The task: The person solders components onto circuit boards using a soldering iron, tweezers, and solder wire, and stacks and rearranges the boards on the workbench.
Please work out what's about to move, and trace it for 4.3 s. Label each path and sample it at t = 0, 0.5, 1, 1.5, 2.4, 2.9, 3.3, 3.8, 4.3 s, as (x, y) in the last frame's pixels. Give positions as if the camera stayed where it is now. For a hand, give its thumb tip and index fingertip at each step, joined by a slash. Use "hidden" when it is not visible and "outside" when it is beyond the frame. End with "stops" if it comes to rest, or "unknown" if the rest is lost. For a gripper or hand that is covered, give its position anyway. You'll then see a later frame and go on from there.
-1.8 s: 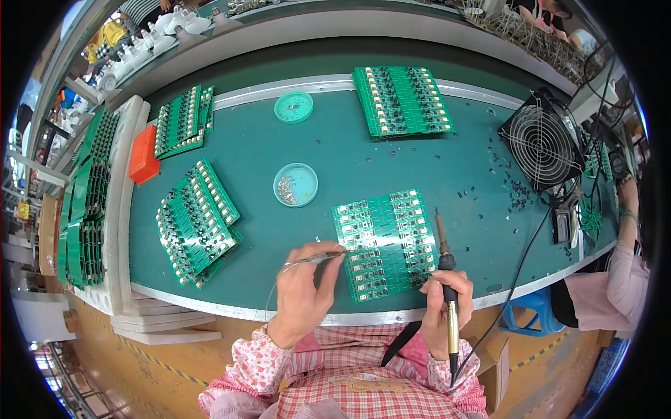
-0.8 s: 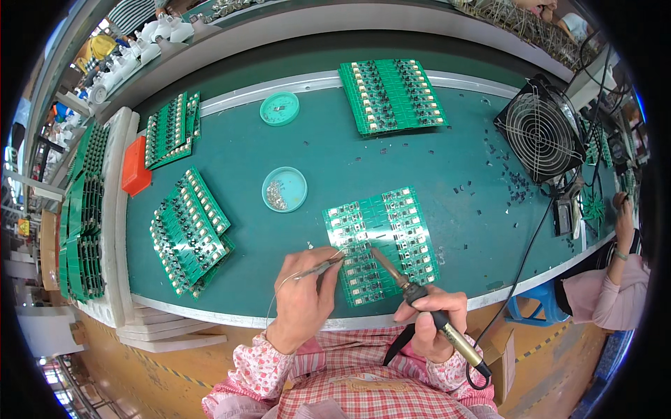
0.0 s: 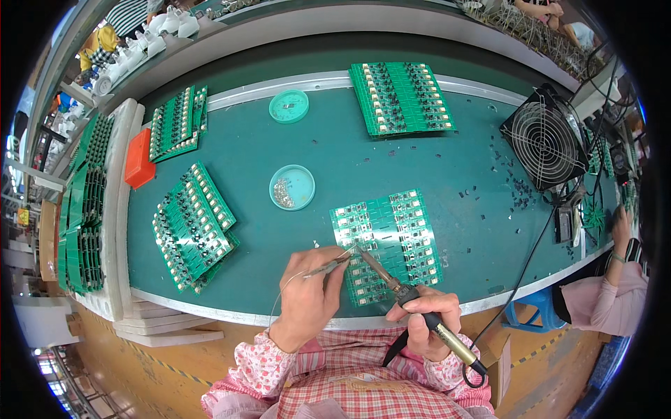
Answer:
soldering iron: (420, 307) (415, 300) (413, 306) (421, 303) (433, 294) (417, 290) (412, 290) (410, 286) (412, 284)
metal tweezers: (326, 267) (328, 266) (330, 266) (332, 266) (289, 257) (320, 254) stops
thin solder wire: (294, 277) (295, 276) (296, 275) (297, 274) (269, 265) (290, 263) stops
right hand: (401, 316)/(410, 302) (397, 297)/(401, 290) (390, 304)/(397, 295) (402, 302)/(406, 295) (404, 293)/(419, 273) (404, 285)/(403, 276) (397, 284)/(397, 276) stops

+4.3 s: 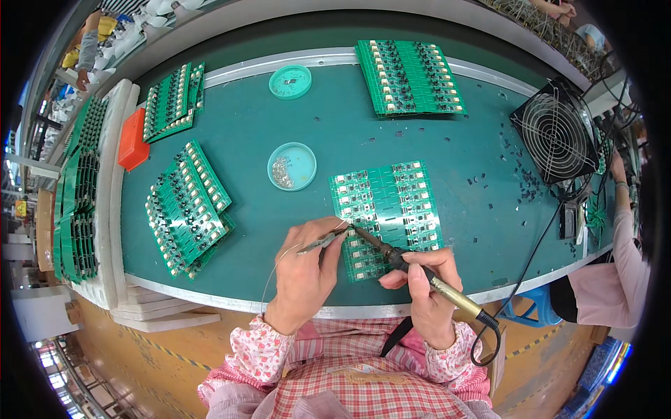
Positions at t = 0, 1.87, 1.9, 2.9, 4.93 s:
soldering iron: (417, 272) (436, 281) (435, 281) (435, 282) (426, 299)
metal tweezers: (323, 241) (289, 238) (289, 238) (290, 240) (325, 247)
thin solder wire: (290, 249) (265, 245) (265, 245) (266, 247) (292, 256)
left hand: (336, 239)/(339, 227) (308, 241)/(308, 232) (308, 241)/(308, 232) (305, 240)/(307, 232) (338, 247)/(342, 235)
right hand: (403, 269)/(405, 262) (420, 282)/(427, 274) (419, 282)/(427, 274) (420, 282)/(426, 273) (414, 311)/(416, 289)

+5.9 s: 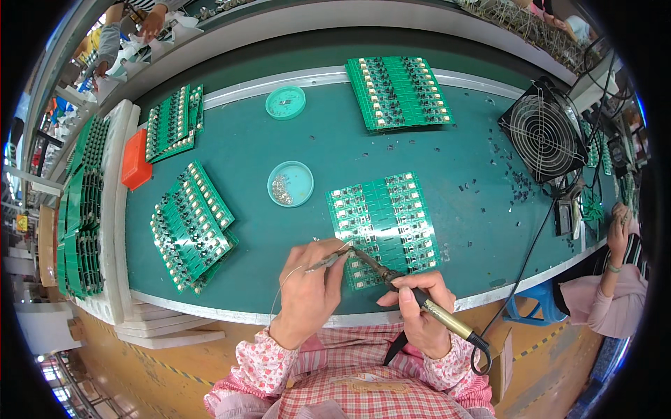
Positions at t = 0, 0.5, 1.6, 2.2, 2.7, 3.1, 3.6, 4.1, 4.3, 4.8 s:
soldering iron: (415, 294) (414, 297) (422, 299) (409, 304) (431, 294) (431, 272) (405, 290) (384, 402) (447, 353) (472, 271)
metal tweezers: (327, 260) (329, 260) (329, 259) (327, 258) (325, 257) (299, 265) (338, 331) (267, 246) stops
thin solder wire: (294, 269) (295, 270) (295, 268) (294, 267) (294, 266) (271, 274) (293, 319) (280, 232) (275, 237) (275, 244)
right hand: (394, 290)/(399, 283) (390, 293)/(396, 284) (401, 294)/(407, 286) (388, 301)/(392, 292) (410, 293)/(416, 281) (409, 281)/(417, 260) (380, 314)/(388, 305) (484, 401)/outside (461, 406)/(453, 378) (437, 287)/(470, 262)

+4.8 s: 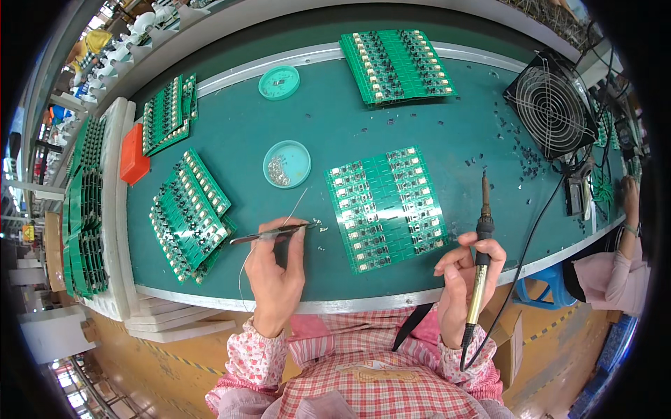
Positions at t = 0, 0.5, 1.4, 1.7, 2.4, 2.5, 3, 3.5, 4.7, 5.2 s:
soldering iron: (482, 251) (481, 251) (454, 261) (449, 270) (449, 274) (449, 274) (447, 286) (443, 285) (435, 286) (423, 247)
metal tweezers: (270, 233) (276, 238) (313, 250) (324, 251) (325, 254) (325, 253) (326, 254) (327, 253) (330, 254) (325, 253)
thin solder wire: (275, 228) (279, 234) (290, 256) (292, 261) stops
left hand: (300, 234)/(296, 225) (299, 237)/(300, 229) (336, 250)/(338, 242) (339, 250)/(342, 240) (341, 252)/(344, 239) (340, 251)/(344, 240) (342, 251)/(345, 240) (341, 250)/(344, 239) (345, 251)/(348, 239) (338, 250)/(340, 240)
right hand: (446, 269)/(480, 242) (444, 272)/(477, 245) (431, 260)/(442, 246) (426, 272)/(433, 255) (429, 279)/(435, 265) (431, 283)/(437, 265) (438, 300)/(436, 280) (438, 302)/(435, 280) (420, 291)/(416, 280) (400, 267)/(408, 235)

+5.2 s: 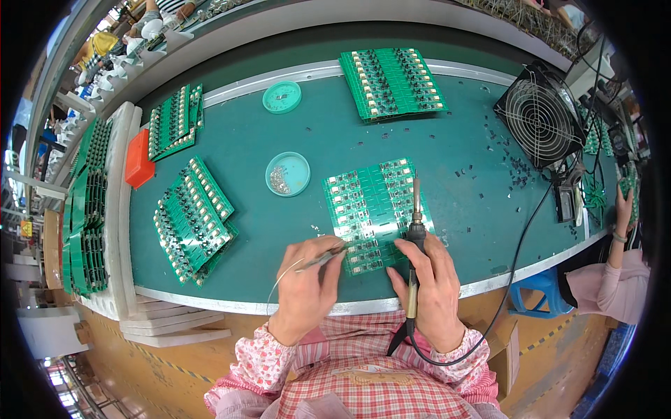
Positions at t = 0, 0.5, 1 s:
soldering iron: (415, 253) (436, 247) (437, 249)
metal tweezers: (322, 258) (283, 256) (283, 268)
thin solder wire: (292, 265) (275, 257) (275, 270)
left hand: (334, 256)/(337, 246) (301, 254)/(300, 247) (302, 263)/(303, 254)
right hand: (393, 273)/(401, 242) (413, 261)/(421, 240) (415, 261)/(423, 242)

